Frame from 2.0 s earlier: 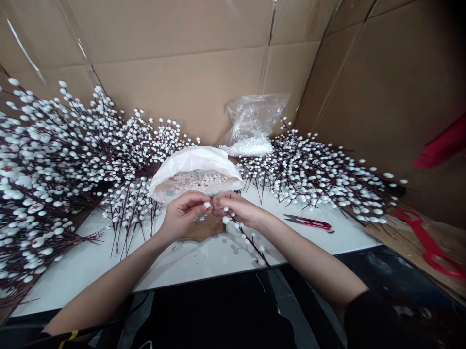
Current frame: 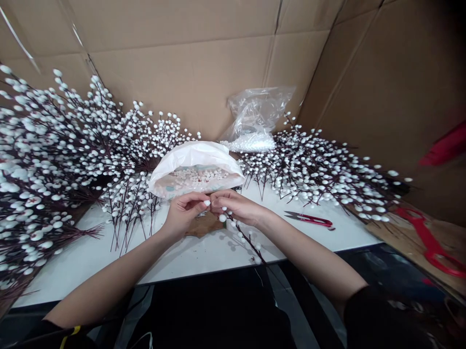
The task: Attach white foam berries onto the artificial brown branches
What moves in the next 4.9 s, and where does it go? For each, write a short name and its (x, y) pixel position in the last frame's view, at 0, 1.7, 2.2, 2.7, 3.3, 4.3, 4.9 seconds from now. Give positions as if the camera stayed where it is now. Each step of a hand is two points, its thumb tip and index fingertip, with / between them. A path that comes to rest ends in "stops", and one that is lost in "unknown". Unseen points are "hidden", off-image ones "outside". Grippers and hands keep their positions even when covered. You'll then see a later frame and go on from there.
brown branch with white berries: (241, 233) (182, 192) hidden hidden hidden hidden hidden
white foam berry: (207, 203) (160, 126) hidden hidden hidden hidden hidden
left hand: (207, 203)/(208, 199) (196, 197)/(195, 192) (197, 202)/(196, 198) (201, 204)/(199, 198) (201, 207)/(208, 208) (209, 222)/(216, 221) (209, 222)/(217, 223)
right hand: (213, 205)/(221, 210) (165, 136)/(170, 141) unknown

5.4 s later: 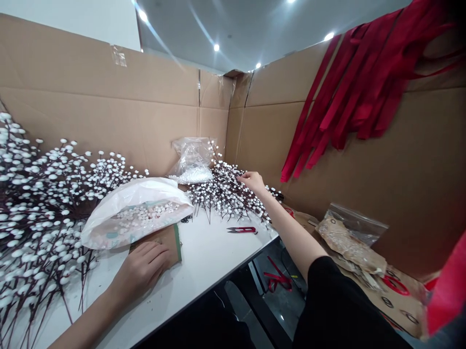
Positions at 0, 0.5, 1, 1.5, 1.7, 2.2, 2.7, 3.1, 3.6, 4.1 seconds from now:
brown branch with sparse white berries: hidden hidden hidden hidden hidden hidden hidden hidden (257, 194) (164, 211)
left hand: (165, 259)/(172, 257) (165, 260)/(173, 259) (166, 260)/(174, 259) (167, 261)/(174, 259) (167, 261)/(174, 259) (167, 262)/(174, 260) (166, 261)/(176, 261) (165, 262)/(178, 261) (162, 257)/(172, 246) (140, 236)/(149, 237)
right hand: (239, 178)/(241, 182) (240, 182)/(240, 183) (244, 184)/(242, 186) (244, 195)/(246, 194) (244, 187)/(246, 188) (242, 178)/(243, 177) (255, 200)/(257, 204) (251, 214)/(256, 215) (269, 197)/(266, 199) (172, 210)/(162, 213)

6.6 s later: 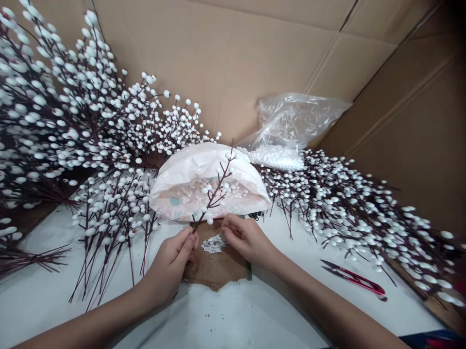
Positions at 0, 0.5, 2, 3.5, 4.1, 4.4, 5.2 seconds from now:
brown branch with sparse white berries: (214, 196) (216, 197) (217, 198) (202, 186) (206, 192) (214, 196) (212, 196)
small clear glue bottle: hidden hidden (243, 233) (228, 236) (218, 249) stops
left hand: (197, 234)/(193, 255) (196, 236)/(194, 255) (196, 238)/(194, 257) (195, 238)/(196, 248) (195, 239)/(190, 254) (197, 246)/(190, 259) (196, 245)/(189, 256)
right hand: (224, 229)/(226, 236) (220, 241)/(224, 246) (232, 220)/(236, 228) (228, 231)/(231, 239) (214, 247)/(205, 250) (213, 247)/(209, 253) (212, 250)/(203, 249)

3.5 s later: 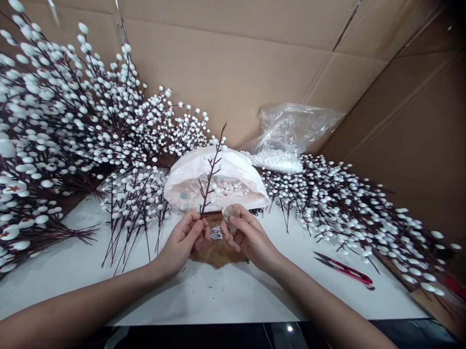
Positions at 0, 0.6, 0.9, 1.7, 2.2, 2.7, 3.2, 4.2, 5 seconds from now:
brown branch with sparse white berries: (210, 178) (213, 183) (219, 186) (218, 186) (214, 185) (212, 184) (206, 181) (242, 220) (238, 214)
small clear glue bottle: (230, 218) (221, 226) (222, 227) (222, 226) (219, 226) (218, 227) (219, 228) (244, 209) (243, 210)
left hand: (203, 219)/(204, 228) (203, 219)/(199, 232) (205, 224)/(199, 235) (204, 223)/(198, 233) (204, 222)/(198, 234) (202, 221)/(199, 232) (198, 217)/(196, 230) (219, 240)/(212, 258) (217, 236)/(208, 252)
right hand: (230, 213)/(232, 220) (218, 224)/(211, 227) (218, 224)/(214, 229) (217, 226)/(210, 227) (215, 228)/(212, 230) (214, 229)/(214, 232) (215, 229)/(215, 234) (237, 211)/(238, 210) (238, 211)/(235, 216)

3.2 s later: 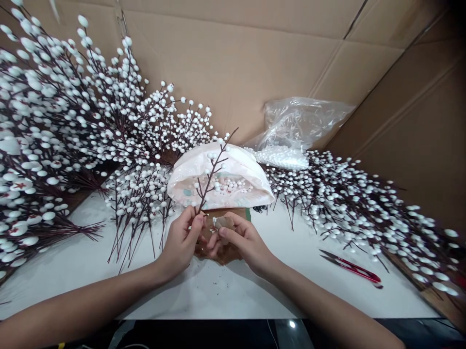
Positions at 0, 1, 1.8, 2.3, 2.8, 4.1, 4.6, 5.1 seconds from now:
brown branch with sparse white berries: (210, 178) (247, 217) (242, 211) (245, 203) (239, 197) (230, 215) (223, 244) (215, 252)
small clear glue bottle: (224, 226) (249, 206) (248, 208) (248, 208) (248, 206) (250, 212) (236, 227) (240, 223)
left hand: (202, 215)/(200, 227) (224, 237)/(217, 255) (222, 234)/(213, 249) (218, 233)/(213, 249) (215, 228)/(212, 246) (224, 243)/(217, 255) (216, 210)/(213, 214) (217, 226)/(213, 233)
right hand: (219, 227)/(219, 232) (242, 208)/(243, 208) (243, 208)/(240, 213) (243, 208)/(243, 218) (243, 209)/(247, 221) (246, 218)/(238, 211) (229, 235)/(220, 224) (234, 226)/(232, 230)

